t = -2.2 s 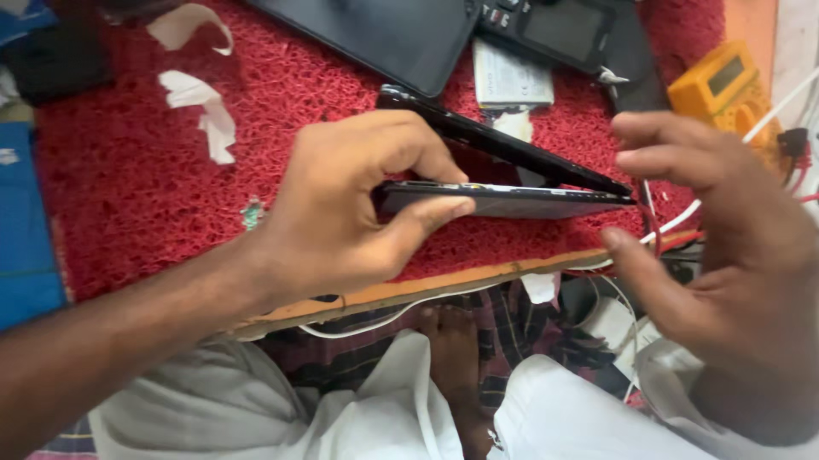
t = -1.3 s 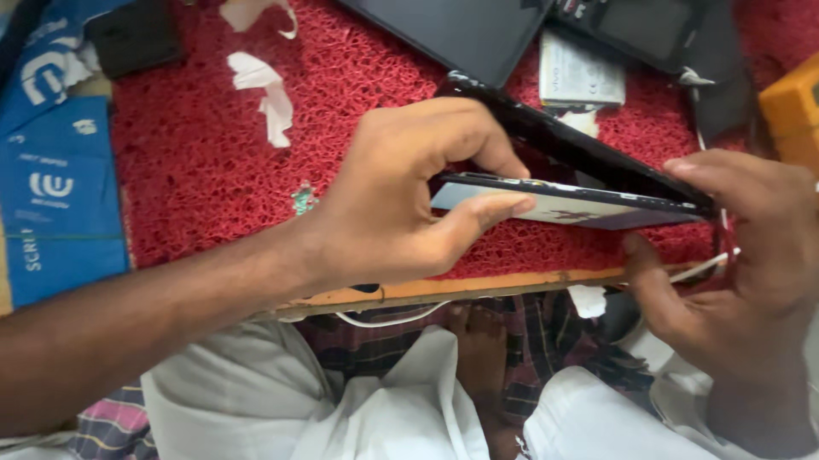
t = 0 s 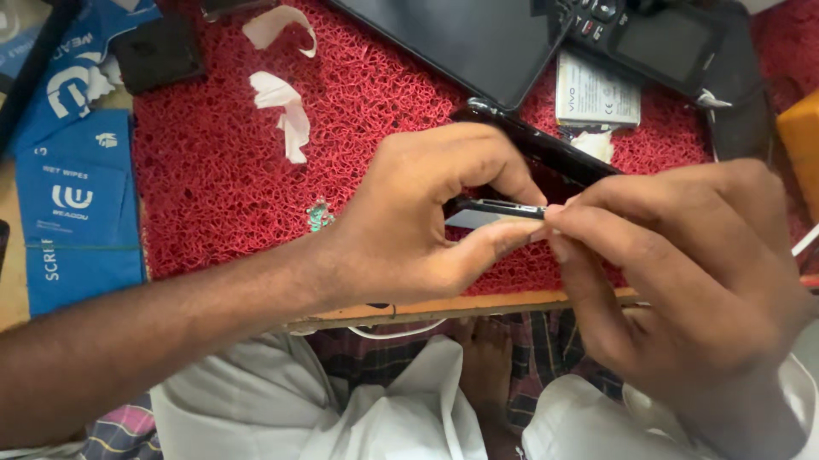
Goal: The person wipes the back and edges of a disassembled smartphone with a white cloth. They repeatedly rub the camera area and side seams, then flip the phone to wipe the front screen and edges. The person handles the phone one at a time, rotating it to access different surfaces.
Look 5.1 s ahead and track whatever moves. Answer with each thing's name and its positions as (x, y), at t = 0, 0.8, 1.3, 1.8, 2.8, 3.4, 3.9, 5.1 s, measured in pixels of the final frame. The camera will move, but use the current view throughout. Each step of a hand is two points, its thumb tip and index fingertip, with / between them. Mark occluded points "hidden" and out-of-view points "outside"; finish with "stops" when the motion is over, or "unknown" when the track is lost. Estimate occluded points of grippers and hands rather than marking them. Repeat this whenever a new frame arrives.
disassembled smartphone body: (563, 224) (564, 247) (556, 267) (551, 281) (566, 277) (562, 266) (565, 259) (577, 262)
glossy black phone back cover: (569, 160) (566, 193) (565, 201) (573, 210) (579, 203) (576, 196) stops
small white cloth piece: hidden (516, 237) (528, 258) (543, 260) (558, 265) (561, 244) (562, 239) (560, 250)
left hand: (533, 229)/(514, 208) (473, 223)/(517, 223) (496, 248)/(515, 247) (532, 226)/(556, 215) (544, 220)/(542, 204) (531, 216)/(538, 223) (526, 274)/(535, 209) (530, 238)/(549, 225)
right hand: (562, 225)/(563, 205) (560, 285)/(554, 254) (560, 318)/(550, 288) (570, 318)/(568, 300) (597, 293)/(588, 257) (594, 272)/(590, 242) (583, 268)/(584, 234) (589, 269)/(587, 231)

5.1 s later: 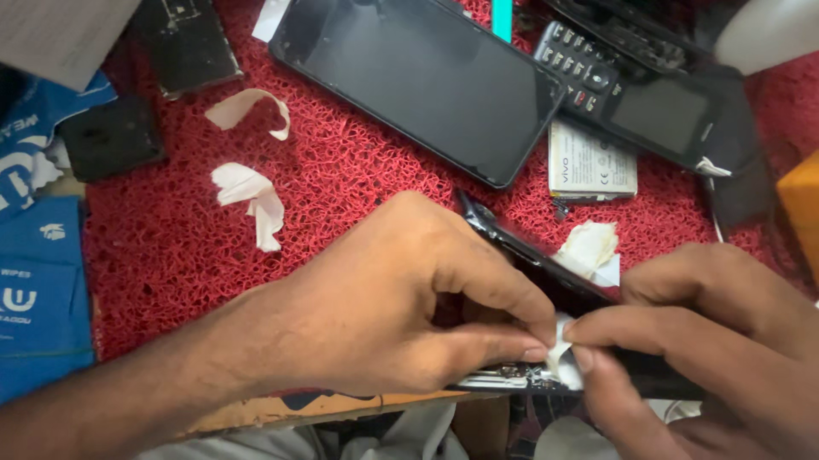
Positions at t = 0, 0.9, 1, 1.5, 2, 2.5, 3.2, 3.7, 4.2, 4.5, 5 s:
disassembled smartphone body: (582, 371) (563, 370) (564, 364) (544, 383) (536, 385) (543, 378) (540, 380) (543, 372) (537, 372) stops
glossy black phone back cover: (576, 287) (569, 288) (568, 288) (561, 295) (556, 295) (556, 288) (550, 286) stops
small white cloth piece: (563, 354) (572, 344) (573, 338) (551, 340) (536, 344) (532, 337) (530, 337) (531, 331) stops
left hand: (531, 362)/(552, 344) (498, 422)/(534, 343) (480, 429)/(535, 335) (465, 398)/(517, 345) (451, 406)/(514, 350) (444, 421)/(494, 363) (457, 437)/(493, 384) (449, 423)/(490, 366) stops
right hand: (592, 359)/(590, 322) (613, 366)/(610, 316) (605, 373)/(608, 308) (559, 383)/(573, 285) (551, 397)/(547, 281) (558, 401)/(522, 348) (531, 411)/(526, 356) (540, 403)/(531, 349) (536, 397)/(531, 348) (536, 397)/(534, 345) (530, 403)/(521, 353)

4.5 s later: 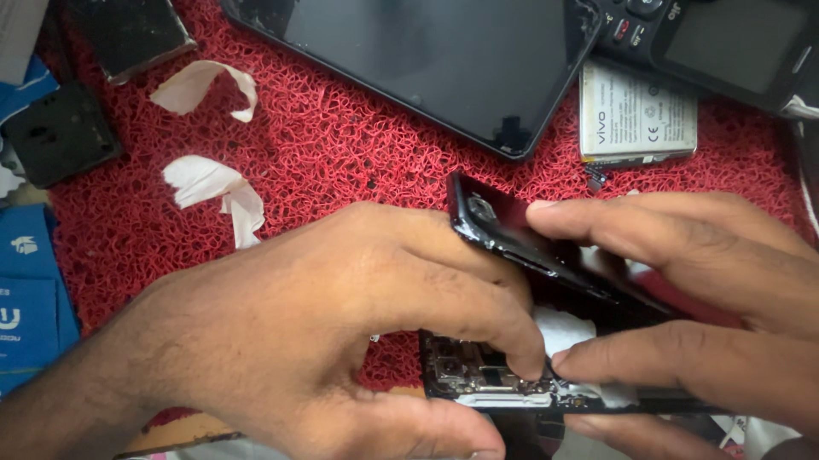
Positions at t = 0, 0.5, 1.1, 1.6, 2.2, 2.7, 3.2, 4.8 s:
disassembled smartphone body: (573, 387) (569, 389) (565, 394) (564, 392) (547, 393) (601, 348) (584, 348) (578, 289)
glossy black phone back cover: (586, 271) (585, 273) (580, 276) (577, 275) (571, 276) (584, 249) (590, 254) (588, 209)
small white cloth piece: (564, 332) (560, 334) (559, 336) (555, 335) (543, 328) (561, 320) (578, 313) hidden
left hand: outside/(504, 382) (463, 458)/(511, 378) outside/(503, 373) (481, 456)/(515, 371) (483, 447)/(501, 382) (478, 393)/(512, 338) (444, 379)/(514, 327) unknown
right hand: (571, 407)/(569, 348) (564, 413)/(553, 358) (588, 421)/(540, 363) (573, 406)/(524, 347) (531, 435)/(535, 345) (588, 372)/(551, 320) (575, 366)/(552, 317) (542, 298)/(522, 248)

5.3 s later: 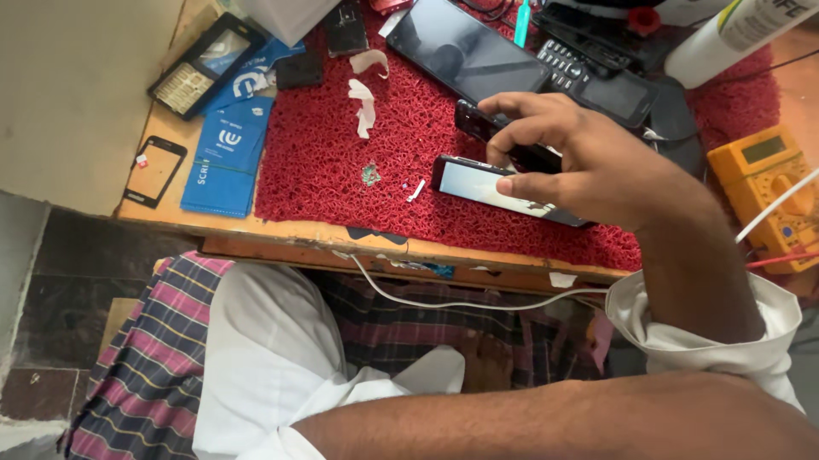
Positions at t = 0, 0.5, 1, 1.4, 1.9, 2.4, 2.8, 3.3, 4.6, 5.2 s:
glossy black phone back cover: (522, 146) (526, 148) (529, 149) (528, 151) (533, 154) stops
left hand: (764, 447)/(772, 426) outside outside (523, 237)/(430, 180) (473, 202)/(468, 152) (470, 165)/(485, 178) (465, 162)/(487, 181) (465, 176)/(487, 182) (472, 170)/(496, 170) (456, 165)/(473, 172)
right hand: (501, 195)/(494, 166) (509, 199)/(502, 174) (517, 200)/(508, 175) (516, 203)/(507, 174) (512, 206)/(504, 176) (517, 208)/(507, 177) (522, 212)/(505, 180) (521, 219)/(510, 190) (525, 218)/(508, 182) (519, 220)/(511, 190)

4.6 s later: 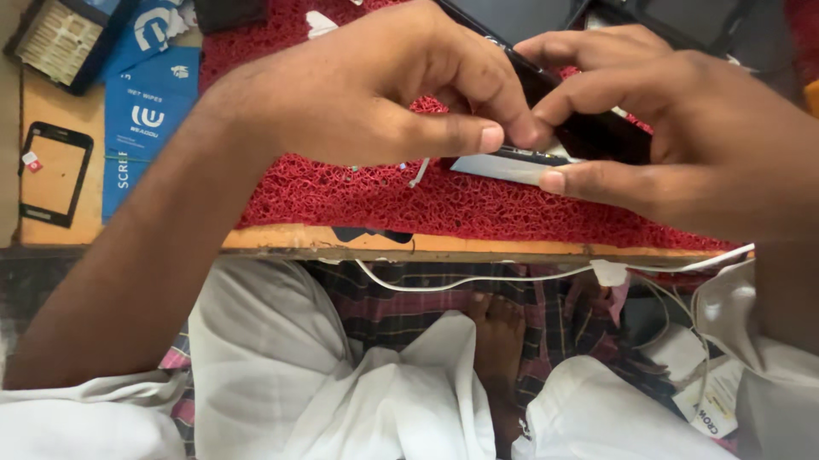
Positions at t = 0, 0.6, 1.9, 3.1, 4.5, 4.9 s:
disassembled smartphone body: (550, 169) (545, 166) (556, 168) (534, 200) (514, 223) (551, 179)
glossy black phone back cover: (578, 112) (574, 107) (581, 117) (551, 138) (522, 157) (549, 129)
small white cloth piece: hidden (552, 150) (545, 148) (538, 208) (518, 225) (538, 167)
left hand: (499, 139)/(529, 135) (476, 134)/(495, 137) (490, 123)/(539, 116) (447, 217)/(479, 154) (474, 227)/(496, 194) (480, 211)/(509, 165)
right hand: (559, 188)/(536, 141) (551, 191)/(539, 150) (564, 194)/(542, 151) (538, 242)/(512, 197) (516, 269)/(484, 185) (537, 243)/(533, 111)

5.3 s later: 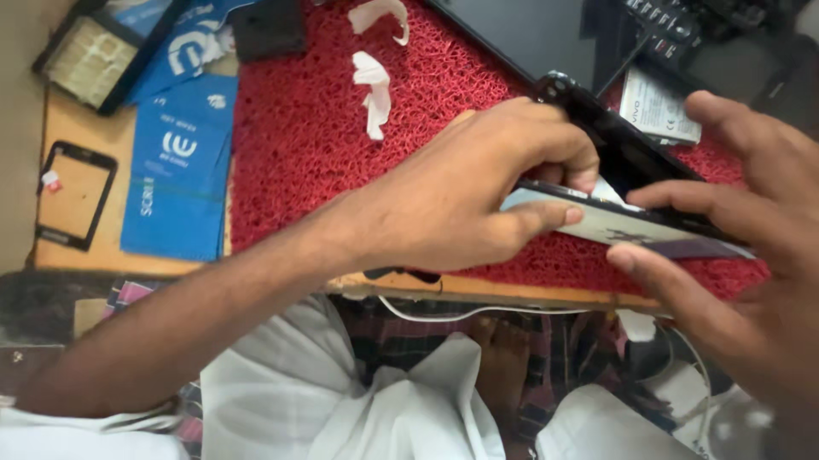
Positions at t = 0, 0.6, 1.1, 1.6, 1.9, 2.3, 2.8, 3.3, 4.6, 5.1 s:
glossy black phone back cover: (630, 151) (625, 157) (618, 150) (619, 153) (622, 152) (616, 156) (611, 152) (629, 158) stops
small white cloth piece: (604, 192) (606, 192) (605, 191) (598, 189) (598, 184) (607, 198) (594, 185) (576, 183) hidden hidden
left hand: (564, 220)/(575, 182) (571, 222)/(573, 191) (574, 222)/(575, 189) (576, 225)/(572, 193) (583, 221)/(572, 194) (581, 218)/(578, 195) (591, 218)/(577, 191) (593, 230)/(589, 154) (586, 219)/(559, 195) (579, 220)/(572, 186)
right hand: (624, 261)/(650, 201) (615, 240)/(629, 189) (604, 238)/(621, 188) (599, 238)/(599, 192) (598, 233)/(603, 189) (596, 232)/(599, 195) (592, 229)/(597, 197) (601, 226)/(600, 197) (633, 240)/(612, 217) (630, 246)/(614, 216)

